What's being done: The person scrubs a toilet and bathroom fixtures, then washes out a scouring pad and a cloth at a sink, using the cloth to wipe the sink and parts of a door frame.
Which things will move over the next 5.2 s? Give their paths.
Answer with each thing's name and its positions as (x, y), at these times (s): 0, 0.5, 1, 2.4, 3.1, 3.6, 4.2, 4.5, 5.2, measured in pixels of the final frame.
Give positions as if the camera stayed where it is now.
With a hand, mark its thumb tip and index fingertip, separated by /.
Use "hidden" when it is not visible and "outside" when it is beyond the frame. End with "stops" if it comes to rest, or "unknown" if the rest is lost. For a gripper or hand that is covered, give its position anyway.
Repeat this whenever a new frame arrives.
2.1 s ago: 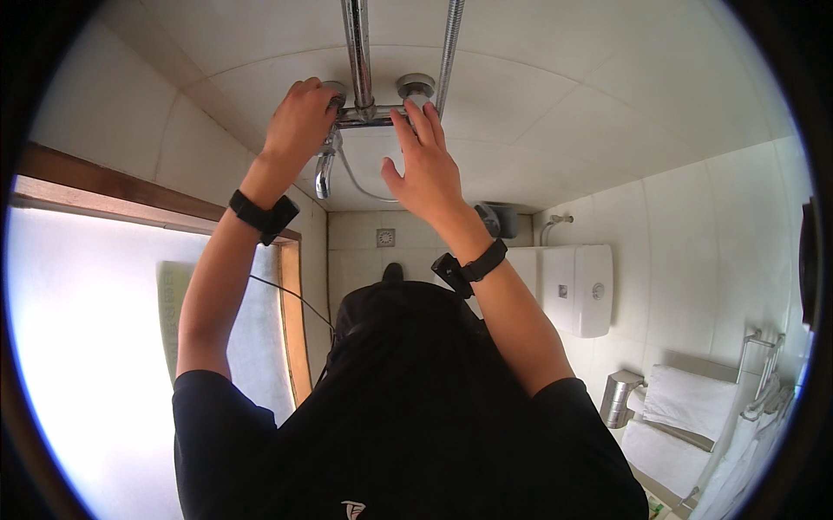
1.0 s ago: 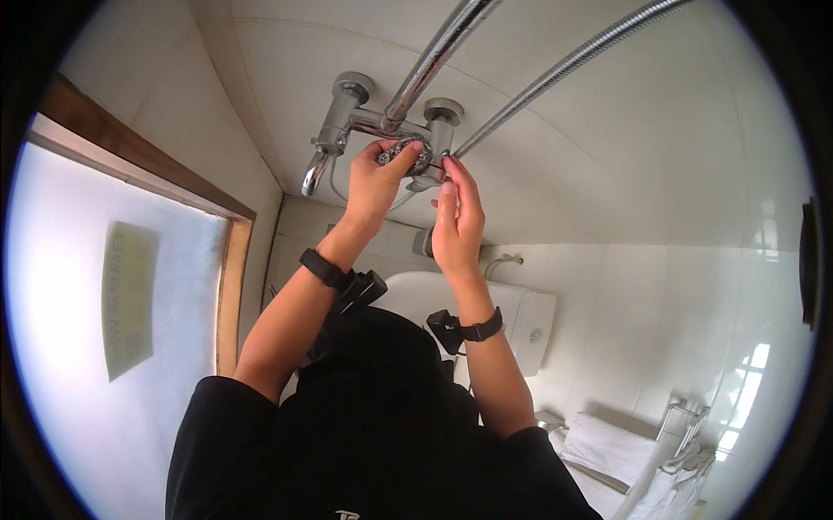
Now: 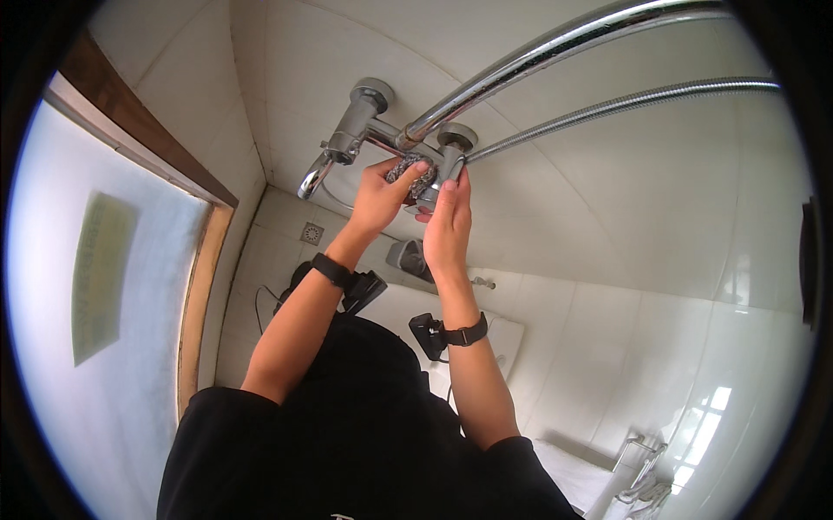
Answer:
steel wool scouring pad: (411, 177) (406, 174) (412, 170) (379, 146) (383, 162) (399, 166) (416, 168) (403, 171) (374, 270)
left hand: (424, 164)/(424, 172) (417, 155)/(420, 169) (393, 149)/(423, 171) (382, 141)/(388, 150) (381, 155)/(395, 156) (394, 159)/(403, 162) (393, 156)/(401, 171) (399, 167)/(395, 177) (251, 287)/(244, 290)
right hand: (453, 180)/(462, 162) (448, 178)/(461, 160) (438, 179)/(452, 162) (436, 176)/(453, 157) (439, 177)/(455, 157) (437, 175)/(453, 160) (443, 173)/(454, 159) (454, 195)/(432, 188) (343, 464)/(340, 467)

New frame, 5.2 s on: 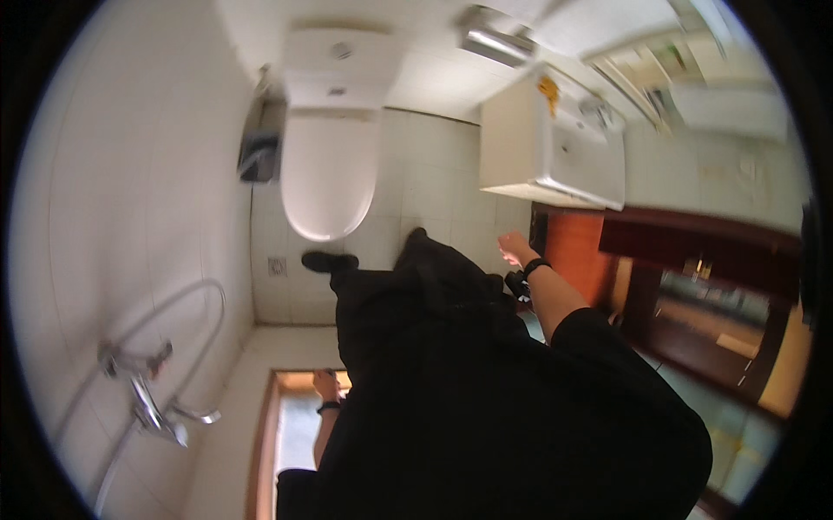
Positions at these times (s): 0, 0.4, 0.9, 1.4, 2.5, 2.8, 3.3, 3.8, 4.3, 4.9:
steel wool scouring pad: (258, 299) (303, 264) (579, 214) (602, 208) (600, 138) (602, 136) (608, 144) (555, 174) (548, 163) (547, 163)
left hand: (321, 365)/(326, 369) (290, 255)/(296, 259) (576, 202)/(575, 194) (521, 133)/(513, 122) (518, 148)/(499, 152) (523, 148)/(506, 151) stops
right hand: (495, 241)/(498, 243) (501, 315)/(504, 311) (569, 216)/(556, 213) (597, 209)/(588, 213) (590, 134)/(582, 137) (597, 133)/(588, 134) (600, 141)/(590, 139) (547, 168)/(545, 164) (541, 160)/(536, 162) (542, 157)/(539, 160)

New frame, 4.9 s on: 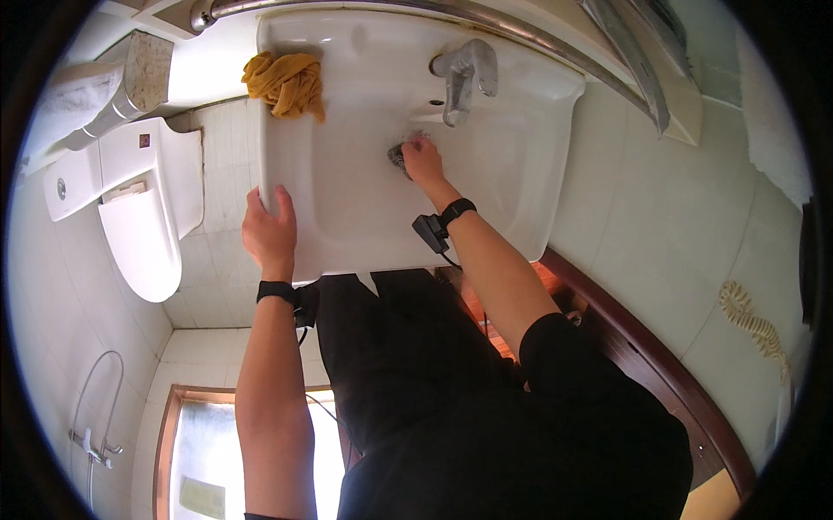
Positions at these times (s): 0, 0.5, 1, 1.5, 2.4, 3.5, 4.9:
steel wool scouring pad: (401, 159) (414, 160) (421, 155) (421, 155) (421, 155) (421, 155) (458, 189)
right hand: (400, 142)/(415, 138) (416, 134)/(398, 144) (440, 95)/(433, 96) (536, 99)/(518, 87) (542, 95)/(524, 78) (479, 73)/(451, 79) (472, 164)/(455, 163)

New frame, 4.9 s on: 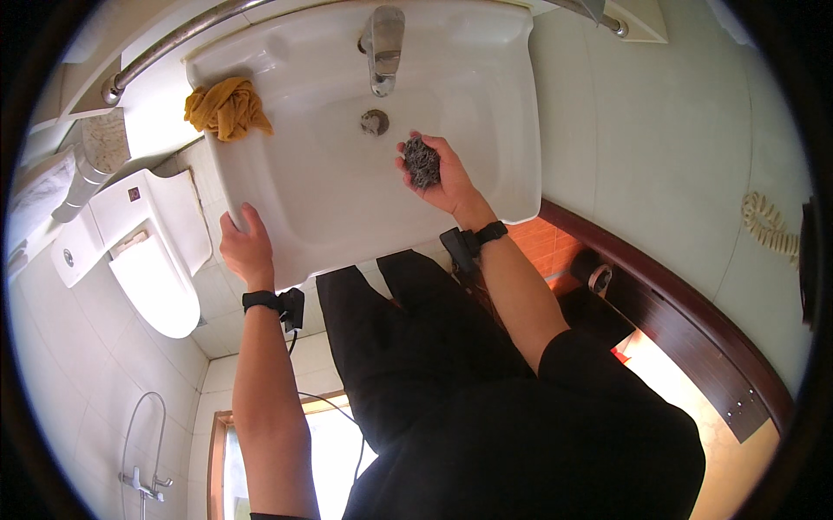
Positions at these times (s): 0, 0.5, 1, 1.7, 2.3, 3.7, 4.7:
steel wool scouring pad: (420, 162) (419, 163) (422, 153) (430, 170) (436, 185) (432, 194) (430, 190)
right hand: (425, 133)/(409, 137) (415, 134)/(412, 134) (417, 128)/(413, 148) (460, 75)/(449, 49) (433, 187)/(439, 168) (433, 192)/(441, 179) (432, 189)/(441, 178)

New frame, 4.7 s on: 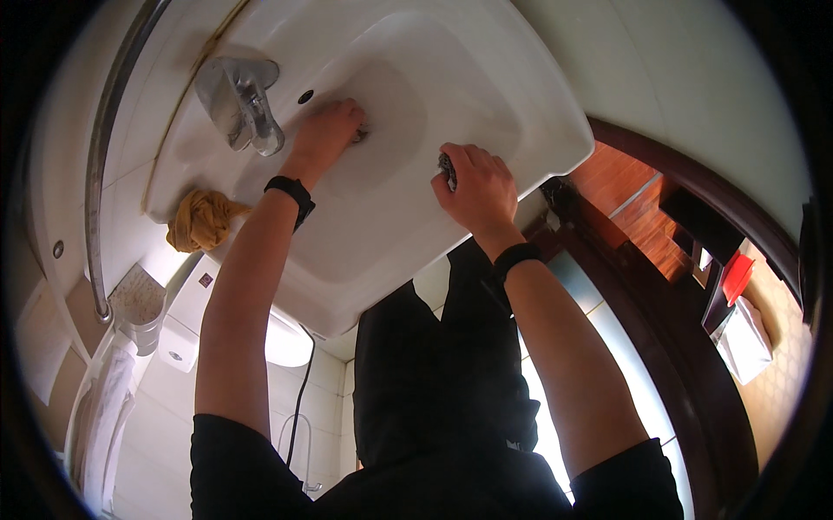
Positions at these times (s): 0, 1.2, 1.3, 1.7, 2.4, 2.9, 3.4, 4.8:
steel wool scouring pad: (448, 170) (455, 168) (455, 169) (453, 169) (465, 169) (468, 168) (463, 172) (435, 185)
yellow cloth: (202, 220) (202, 220) (202, 220) (202, 220) (202, 220) (202, 220) (202, 220) (231, 232)
left hand: (349, 128)/(356, 116) (350, 129)/(345, 127) (351, 128)/(345, 126) (350, 126)/(349, 126) (352, 128)/(349, 131) (352, 116)/(353, 131) (353, 122)/(355, 151) (249, 232)/(238, 216)

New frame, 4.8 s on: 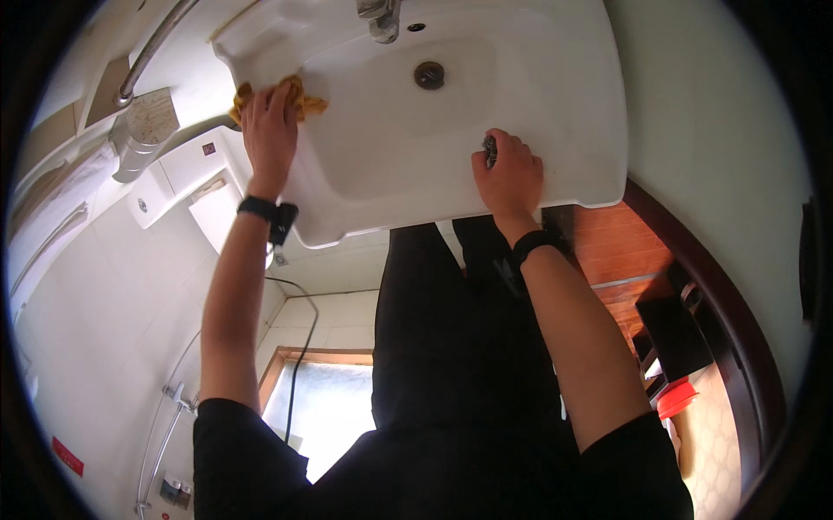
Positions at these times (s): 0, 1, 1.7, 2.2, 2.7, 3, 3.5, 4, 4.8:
steel wool scouring pad: (489, 151) (493, 147) (277, 108) (366, 111) (366, 111) (366, 111) (366, 111) (411, 80) (273, 69)
yellow cloth: (279, 101) (365, 167) (363, 174) (368, 172) (378, 182) (349, 184) (380, 234) (352, 260) (304, 232)
left hand: (293, 112)/(292, 93) (381, 173)/(383, 160) (398, 194)/(393, 181) (401, 195)/(401, 179) (348, 166)/(364, 167) (291, 163)/(326, 136) (321, 225)/(369, 223) (315, 257)/(349, 257) (265, 226)/(298, 223)
right hand: (487, 151)/(494, 136) (489, 153)/(498, 138) (313, 95)/(326, 83) (371, 128)/(379, 116) (381, 191)/(382, 194) (324, 232)/(304, 223) (408, 166)/(405, 165) (408, 97)/(414, 81) (291, 87)/(293, 66)

